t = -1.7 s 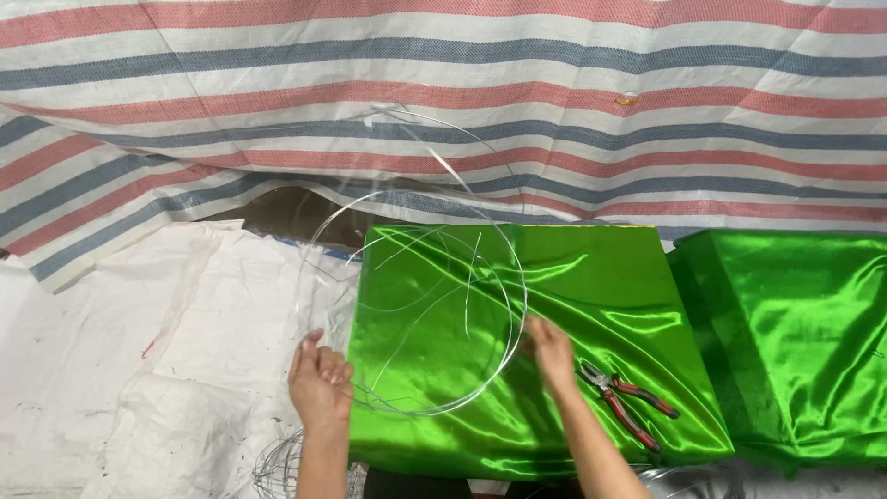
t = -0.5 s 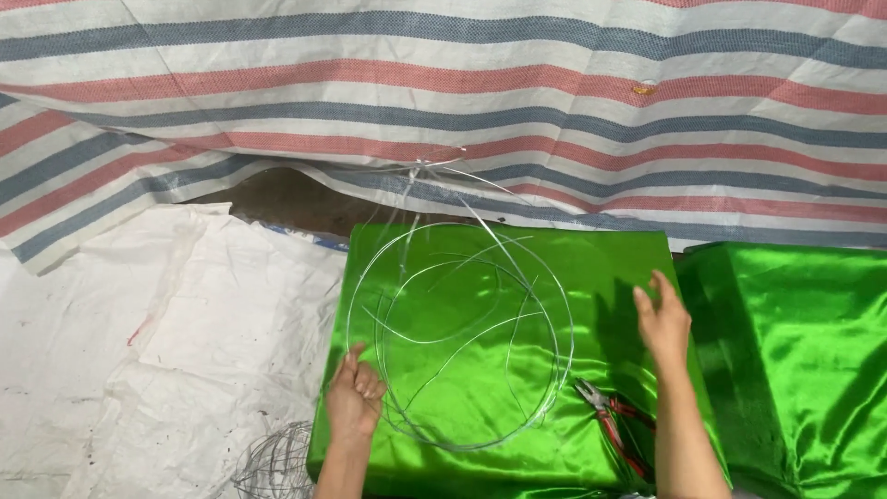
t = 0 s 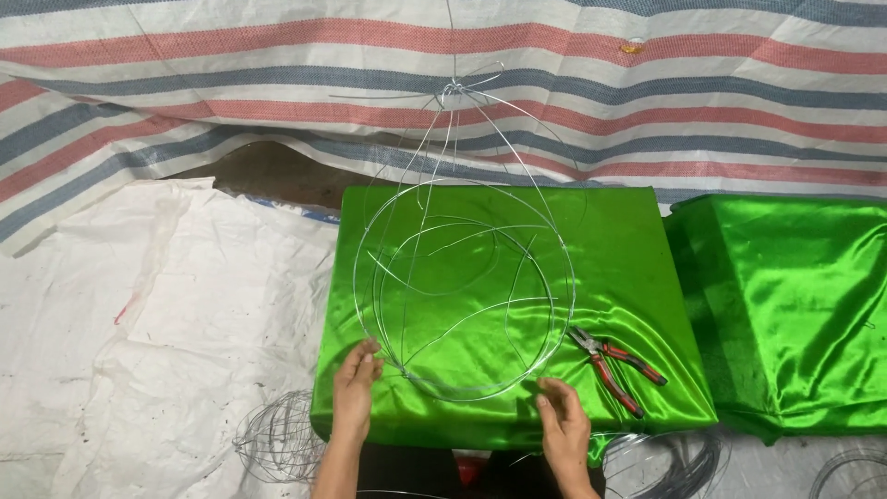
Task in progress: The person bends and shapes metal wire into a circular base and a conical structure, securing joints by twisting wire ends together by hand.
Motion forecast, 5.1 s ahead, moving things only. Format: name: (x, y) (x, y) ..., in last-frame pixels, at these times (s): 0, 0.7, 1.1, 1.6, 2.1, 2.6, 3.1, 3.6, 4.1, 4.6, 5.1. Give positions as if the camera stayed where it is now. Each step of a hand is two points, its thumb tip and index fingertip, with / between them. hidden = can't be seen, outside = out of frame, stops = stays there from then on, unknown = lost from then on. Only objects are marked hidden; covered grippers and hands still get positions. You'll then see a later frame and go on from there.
conical silver wire frame with circular base: (462, 263) (459, 259) (459, 264) (461, 258) (464, 259) (470, 255) (471, 256) (466, 254) (465, 253) (477, 251) (495, 242)
left hand: (368, 358)/(372, 340) (403, 392)/(382, 367) (512, 406)/(516, 364) (531, 406)/(530, 374) (534, 378)/(534, 379) (499, 386)/(530, 355) (518, 391)/(551, 364) (541, 388)/(565, 375) (535, 386)/(552, 351) (526, 378)/(534, 383) (534, 388)/(519, 394)
right hand: (541, 401)/(543, 383) (547, 384)/(548, 365) (540, 387)/(537, 357) (534, 375)/(531, 369) (536, 365)/(532, 361) (555, 383)/(556, 367) (551, 379)/(550, 374) (564, 366)/(550, 362) (560, 359)/(565, 338) (554, 359)/(551, 347) (557, 366)/(558, 355)

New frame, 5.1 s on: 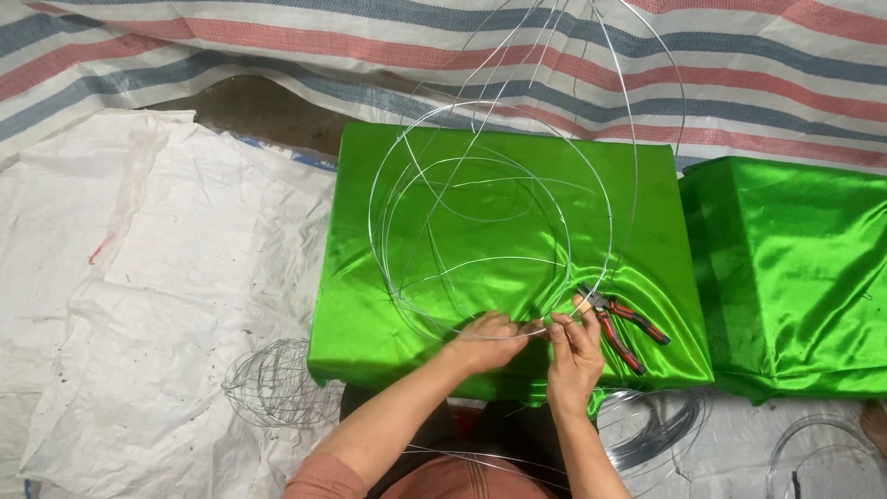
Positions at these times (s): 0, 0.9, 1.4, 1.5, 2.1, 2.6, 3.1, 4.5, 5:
conical silver wire frame with circular base: (496, 197) (478, 213) (477, 221) (475, 226) (486, 224) (483, 220) (484, 216) (480, 225) (481, 232)
left hand: (526, 346)/(509, 352) (381, 346)/(380, 327) (396, 342)/(390, 325) (399, 340)/(390, 326) (366, 341)/(364, 323) (390, 332)/(394, 321) (405, 341)/(395, 316) (369, 317)/(354, 296) (381, 368)/(375, 347)
right hand: (552, 325)/(554, 315) (604, 356)/(618, 338) (468, 386)/(470, 370) (445, 369)/(448, 354) (449, 348)/(443, 348) (447, 357)/(443, 348) (432, 365)/(436, 346) (429, 385)/(434, 349) (433, 486)/(426, 467)

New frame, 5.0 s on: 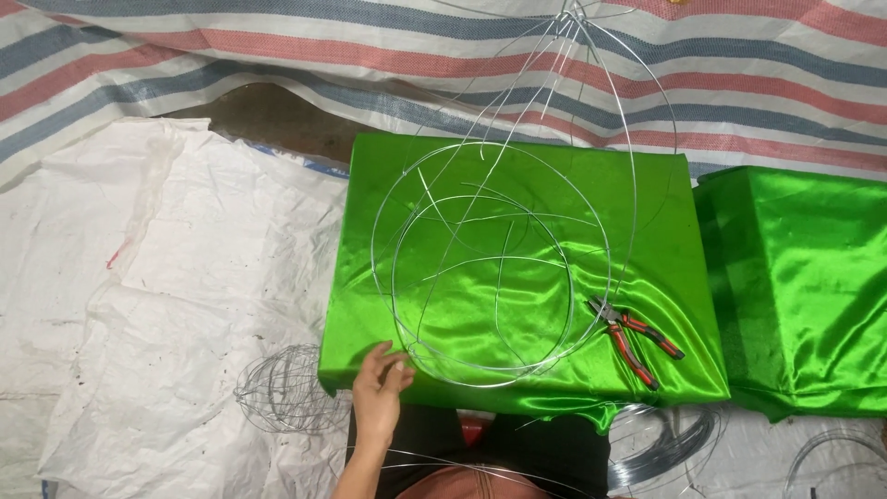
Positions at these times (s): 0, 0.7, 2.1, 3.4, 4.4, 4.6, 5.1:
conical silver wire frame with circular base: (499, 229) (498, 231) (502, 231) (502, 224) (498, 237) (510, 246) (508, 242)
left hand: (398, 364)/(391, 343) (421, 366)/(414, 347) (430, 365)/(433, 350) (425, 361)/(409, 335) (415, 351)/(419, 338) stops
right hand: (455, 480)/(447, 461) (456, 390)/(455, 360) (452, 380)/(438, 367) (458, 380)/(451, 373) (447, 346)/(443, 337) (448, 332)/(448, 339) (442, 338)/(452, 345)

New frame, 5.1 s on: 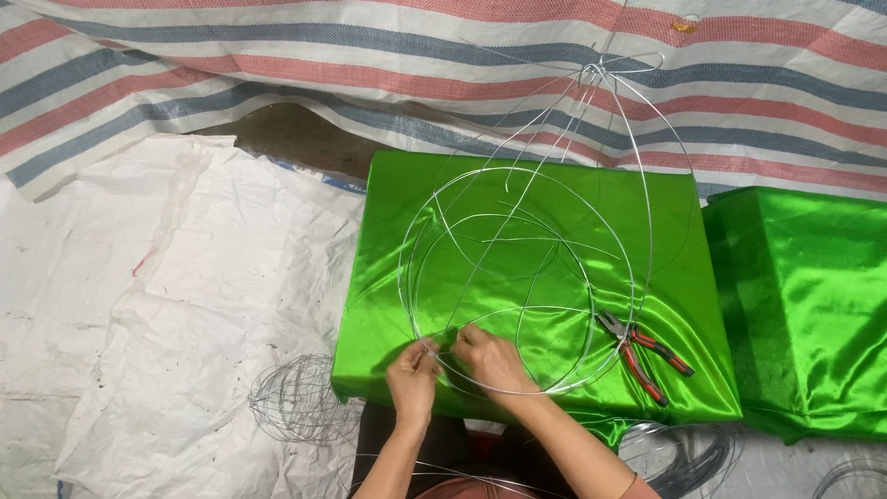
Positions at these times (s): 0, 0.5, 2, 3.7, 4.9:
conical silver wire frame with circular base: (521, 255) (524, 254) (510, 242) (506, 250) (494, 243)
left hand: (431, 354)/(433, 340) (430, 352)/(409, 331) (406, 305)/(402, 296) (392, 347)/(394, 337) (431, 348)/(446, 318)
right hand: (457, 346)/(466, 353) (469, 361)/(455, 345) (476, 395)/(472, 396) (649, 492)/outside (569, 338)/(583, 323)

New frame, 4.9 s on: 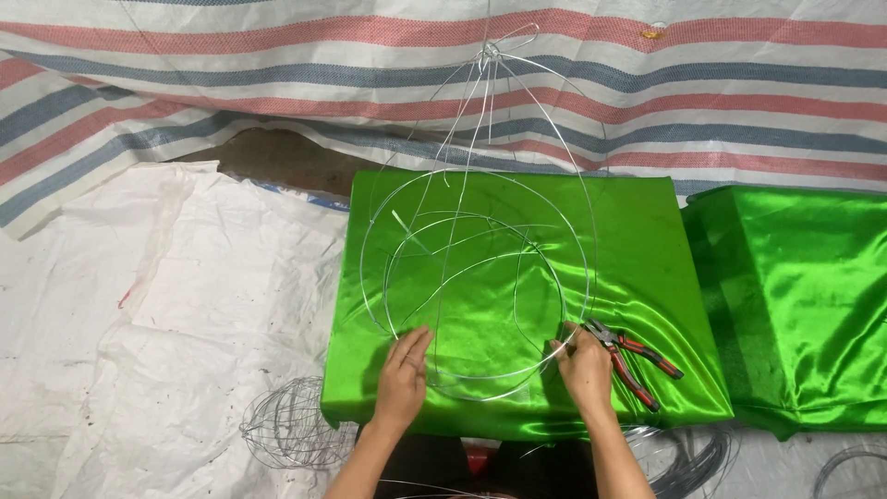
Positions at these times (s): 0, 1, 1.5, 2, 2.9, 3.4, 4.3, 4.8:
left hand: (418, 362)/(431, 331) (463, 276)/(466, 275) (468, 280)/(468, 280) (455, 309)/(460, 283) (378, 305)/(375, 280) (399, 360)/(387, 351) (449, 397)/(438, 378) (446, 395)/(441, 380)
right hand: (556, 343)/(569, 327) (522, 291)/(525, 276) (521, 298)/(520, 286) (573, 317)/(569, 306) (573, 380)/(598, 358) (494, 414)/(491, 403) (471, 410)/(470, 396) (462, 388)/(461, 400)

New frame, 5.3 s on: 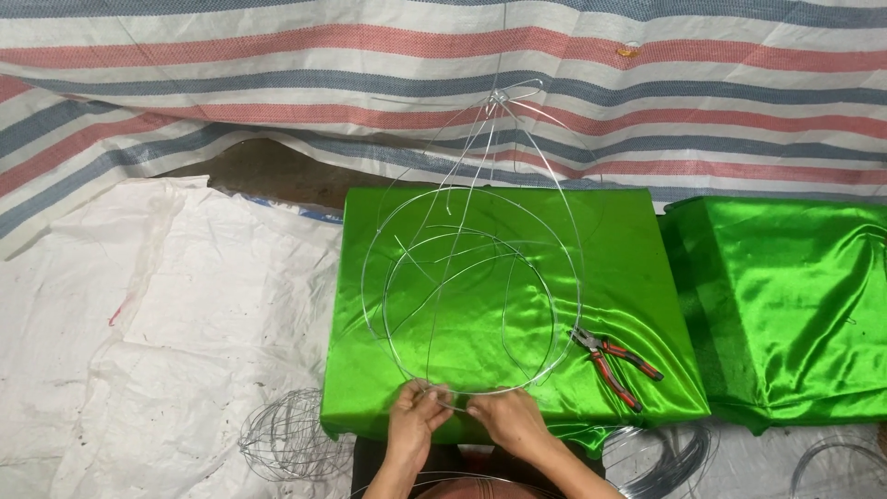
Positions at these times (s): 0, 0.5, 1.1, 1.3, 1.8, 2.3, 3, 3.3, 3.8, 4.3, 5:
conical silver wire frame with circular base: (474, 270) (470, 273) (491, 317) (471, 276) (478, 254) (472, 255) (475, 246) (478, 253) (472, 257) (466, 259) (467, 263)
left hand: (432, 394)/(432, 388) (445, 399)/(426, 389) (445, 376)/(433, 372) (444, 379)/(434, 371) (435, 375)/(424, 367) (430, 372)/(410, 357) (430, 381)/(417, 365) (467, 412)/(463, 372) (441, 385)/(435, 390) (449, 386)/(429, 381) (457, 382)/(425, 337)
right hand: (471, 407)/(481, 419) (461, 402)/(489, 418) (460, 388)/(488, 398) (476, 384)/(490, 402) (483, 377)/(494, 388) (471, 379)/(484, 388) (472, 400)/(471, 377) (572, 343)/(572, 333) (579, 303)/(574, 295) (533, 301)/(534, 277) (504, 303)/(520, 272)

